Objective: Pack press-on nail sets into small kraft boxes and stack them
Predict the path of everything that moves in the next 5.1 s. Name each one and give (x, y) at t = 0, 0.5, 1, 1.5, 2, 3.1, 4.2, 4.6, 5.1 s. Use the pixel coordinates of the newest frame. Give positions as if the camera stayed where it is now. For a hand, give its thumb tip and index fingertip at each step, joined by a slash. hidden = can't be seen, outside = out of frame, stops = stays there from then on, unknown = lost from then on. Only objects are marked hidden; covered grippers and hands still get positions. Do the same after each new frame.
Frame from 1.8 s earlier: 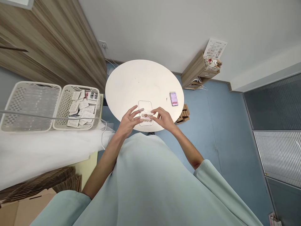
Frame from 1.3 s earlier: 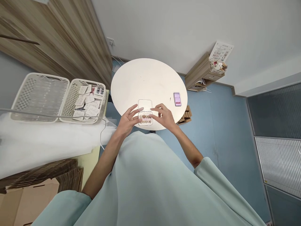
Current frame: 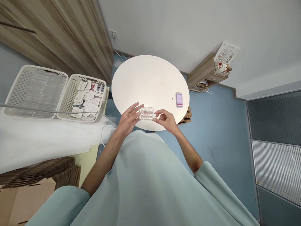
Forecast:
clear plastic press-on nail case: (147, 114) (147, 114) (141, 115) (134, 117) stops
white foam wrapping sheet: hidden hidden hidden hidden hidden (72, 130) (43, 138) (59, 132) (119, 111)
left hand: (141, 111)/(140, 103) (143, 113)/(139, 102) (138, 118)/(135, 115) (134, 119)/(130, 118) (134, 121)/(131, 120) (95, 135)/(93, 130) (71, 137)/(75, 137) (73, 133)/(68, 134) (112, 110)/(107, 103)
right hand: (152, 119)/(154, 115) (150, 118)/(152, 120) (145, 117)/(146, 120) (137, 119)/(139, 122) (138, 120)/(139, 122) (113, 129)/(113, 129) (60, 134)/(68, 129) (69, 129)/(80, 127) (126, 123)/(131, 121)

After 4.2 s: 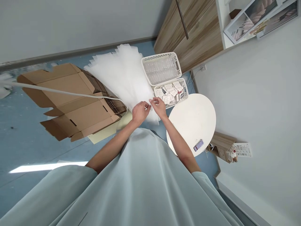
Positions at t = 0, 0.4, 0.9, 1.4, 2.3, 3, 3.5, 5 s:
white foam wrapping sheet: (140, 91) (151, 99) (182, 122) (196, 140) (201, 143) (195, 137) (188, 134) (182, 131)
left hand: (149, 106)/(149, 108) (154, 107)/(149, 102) (181, 118)/(181, 111) (196, 137)/(196, 133) (203, 140)/(199, 138) (198, 137)/(194, 136) (188, 125)/(187, 125) (177, 128)/(177, 125)
right hand: (150, 100)/(152, 99) (161, 106)/(161, 108) (181, 134)/(180, 134) (199, 142)/(195, 141) (205, 146)/(199, 145) (193, 139)/(191, 137) (195, 138)/(191, 139) (183, 140)/(183, 140)

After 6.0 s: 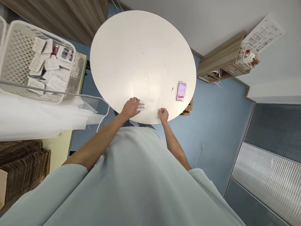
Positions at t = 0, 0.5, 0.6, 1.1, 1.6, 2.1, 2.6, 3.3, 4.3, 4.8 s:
white foam wrapping sheet: (146, 97) (148, 96) (149, 95) (141, 93) (141, 95) (141, 95) (141, 95) (140, 95) (138, 90) (139, 89)
left hand: (139, 110)/(140, 101) (142, 110)/(143, 100) (143, 108)/(142, 99) (137, 105)/(137, 106) (136, 106)/(136, 106) (136, 104)/(134, 103) (143, 115)/(146, 104) (139, 114)/(144, 104) (135, 101)/(131, 95) (140, 100)/(139, 88)
right hand: (159, 110)/(160, 109) (154, 110)/(154, 111) (149, 110)/(150, 111) (137, 110)/(136, 112) (147, 106)/(148, 107) (143, 106)/(145, 108) (143, 106)/(145, 108) (149, 112)/(143, 105) (145, 100)/(145, 100) (141, 96)/(140, 91)

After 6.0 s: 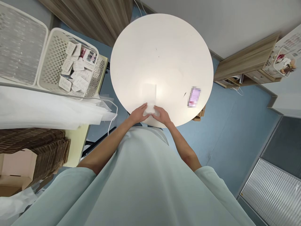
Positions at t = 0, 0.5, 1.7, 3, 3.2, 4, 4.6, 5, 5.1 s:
white foam wrapping sheet: (150, 102) (149, 97) (149, 102) (147, 103) (147, 103) (128, 99) stops
left hand: (149, 114)/(148, 105) (146, 104)/(145, 106) (146, 114)/(149, 103) (144, 107)/(140, 107) (145, 108)/(141, 105) (120, 101)/(122, 98) (131, 118)/(132, 116) (126, 123)/(126, 120) (125, 122)/(126, 118)
right hand: (152, 114)/(153, 107) (154, 103)/(154, 103) (150, 113)/(150, 104) (152, 105)/(151, 100) (149, 107)/(153, 107) (131, 103)/(134, 103) (145, 115)/(143, 115) (142, 122)/(140, 122) (141, 122)/(140, 122)

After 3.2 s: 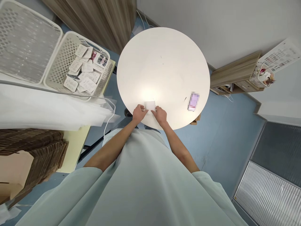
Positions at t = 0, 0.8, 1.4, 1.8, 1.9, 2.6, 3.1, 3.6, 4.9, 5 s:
white foam wrapping sheet: (150, 106) (132, 102) stops
small kraft cardboard box: hidden hidden hidden hidden hidden hidden hidden hidden (123, 95) (144, 92)
left hand: (148, 110)/(144, 108) (124, 103)/(126, 100) (135, 120)/(135, 118) (130, 125)/(130, 122) (130, 123)/(130, 120) (44, 156)/(35, 149) (25, 172)/(37, 162) (17, 173)/(32, 162) (132, 120)/(144, 113) (147, 115)/(157, 110)
right hand: (152, 110)/(155, 110) (135, 105)/(137, 105) (148, 117)/(146, 117) (145, 124)/(144, 124) (145, 124)/(144, 124) (94, 145)/(96, 144) (36, 160)/(37, 160) (51, 157)/(48, 153) (158, 112)/(160, 104) (169, 111)/(171, 105)

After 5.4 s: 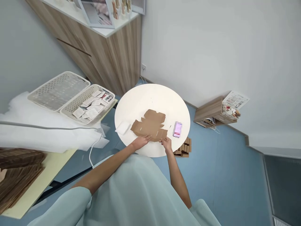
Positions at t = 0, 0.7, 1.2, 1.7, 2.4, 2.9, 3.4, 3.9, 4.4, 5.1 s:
small kraft cardboard box: (150, 127) (152, 130) (151, 131) (150, 132) (150, 132) (151, 132) (150, 133) (149, 135) (149, 135) (148, 137)
left hand: (145, 141)/(153, 139) (138, 141)/(142, 139) (137, 139)/(140, 141) (137, 138)/(141, 130) (135, 134)/(134, 134) (141, 137)/(141, 135) (139, 138)/(139, 137) (139, 139)/(139, 137) (140, 140)/(140, 138) (139, 141)/(139, 140)
right hand: (160, 138)/(161, 138) (158, 132)/(160, 127) (155, 134)/(159, 129) (148, 147)/(155, 132) (149, 147)/(155, 131) (148, 147)/(155, 132) (151, 145)/(156, 131) (161, 144)/(160, 144) (155, 141)/(155, 142) (156, 143)/(155, 145)

